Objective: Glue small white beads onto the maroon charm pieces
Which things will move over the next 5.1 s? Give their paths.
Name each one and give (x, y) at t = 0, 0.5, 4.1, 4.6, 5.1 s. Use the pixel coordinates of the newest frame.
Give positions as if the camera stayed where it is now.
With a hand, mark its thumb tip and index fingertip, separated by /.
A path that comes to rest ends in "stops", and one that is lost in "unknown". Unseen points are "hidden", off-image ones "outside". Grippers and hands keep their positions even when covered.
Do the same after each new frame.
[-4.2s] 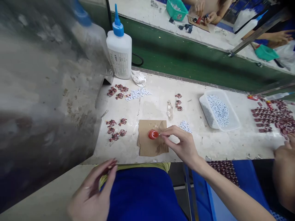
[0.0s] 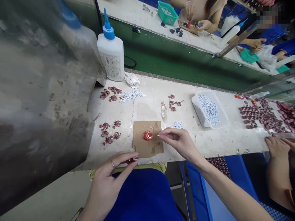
maroon charm piece: (132, 160) (132, 149) (166, 97) stops
small white bead: (158, 136) (151, 135) hidden hidden hidden
small white bead: hidden hidden (163, 133) (152, 135) (152, 134)
left hand: (135, 162)/(136, 156) (133, 153)/(131, 145) unknown
right hand: (159, 137)/(158, 136) (156, 137)/(150, 138) (166, 134)/(164, 135) (157, 136)/(152, 137) (157, 137)/(152, 137)

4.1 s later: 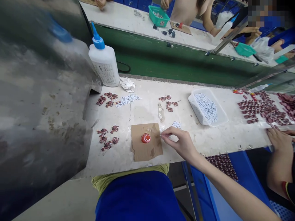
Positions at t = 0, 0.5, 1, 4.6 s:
maroon charm piece: hidden hidden (132, 183) (155, 95)
small white bead: (160, 136) (149, 138) (149, 137) hidden
right hand: (163, 136)/(162, 137) (154, 139)/(149, 140) stops

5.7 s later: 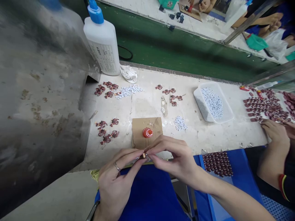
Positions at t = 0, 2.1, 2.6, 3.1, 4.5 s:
maroon charm piece: (141, 157) (165, 82) stops
small white bead: hidden (172, 133) (168, 129) (168, 128) (152, 132)
right hand: (150, 157)/(148, 157) (174, 133)/(172, 135) (172, 132)/(169, 131) (171, 129)/(169, 130) (157, 134)/(151, 134)

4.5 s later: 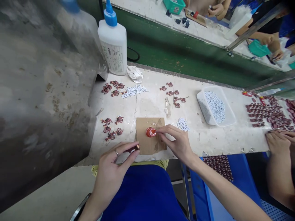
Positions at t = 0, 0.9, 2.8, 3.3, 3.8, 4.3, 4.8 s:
maroon charm piece: (134, 149) (141, 151) (178, 84) stops
maroon charm piece: hidden hidden hidden hidden (116, 162) (133, 146) (134, 146)
small white bead: (155, 131) (150, 148) hidden hidden hidden hidden hidden
small white bead: hidden hidden (179, 128) (175, 130) (174, 133) (172, 133) (167, 132)
left hand: (137, 151)/(138, 145) (143, 155)/(147, 149) unknown
right hand: (160, 133)/(155, 133) (154, 153)/(152, 152) (181, 129)/(179, 129) (180, 133)/(177, 132) (179, 136)/(174, 133) (175, 136)/(174, 134) (170, 133)/(168, 134)

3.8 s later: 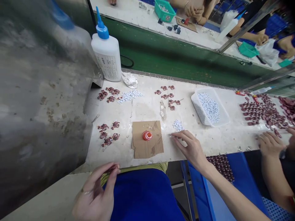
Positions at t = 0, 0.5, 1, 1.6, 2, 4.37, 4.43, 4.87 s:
maroon charm piece: (114, 167) (130, 151) (132, 151) (130, 151) (135, 152) (169, 92) stops
small white bead: (170, 136) (168, 136) (162, 135) (151, 134) (152, 138) hidden hidden hidden
left hand: (114, 170)/(110, 165) (133, 154)/(131, 149) (133, 153)/(129, 145) (129, 155)/(131, 149) (135, 156)/(134, 148) unknown
right hand: (175, 138)/(170, 136) (171, 138)/(170, 137) (165, 136)/(163, 137) (154, 136)/(150, 136) (155, 140)/(152, 140) (181, 130)/(178, 129) (181, 133)/(178, 132) (181, 137)/(177, 135)

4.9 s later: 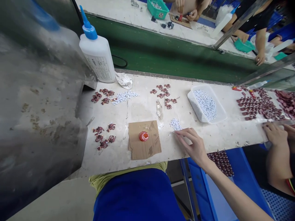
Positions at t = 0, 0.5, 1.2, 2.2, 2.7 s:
maroon charm piece: hidden (109, 170) (119, 152) (116, 155) (133, 159)
small white bead: (174, 132) (168, 134) (164, 137) (147, 135) (148, 143)
right hand: (178, 136)/(174, 134) (172, 137)/(167, 136) (168, 138)/(165, 139) (152, 136)/(147, 138) (151, 145)/(148, 145)

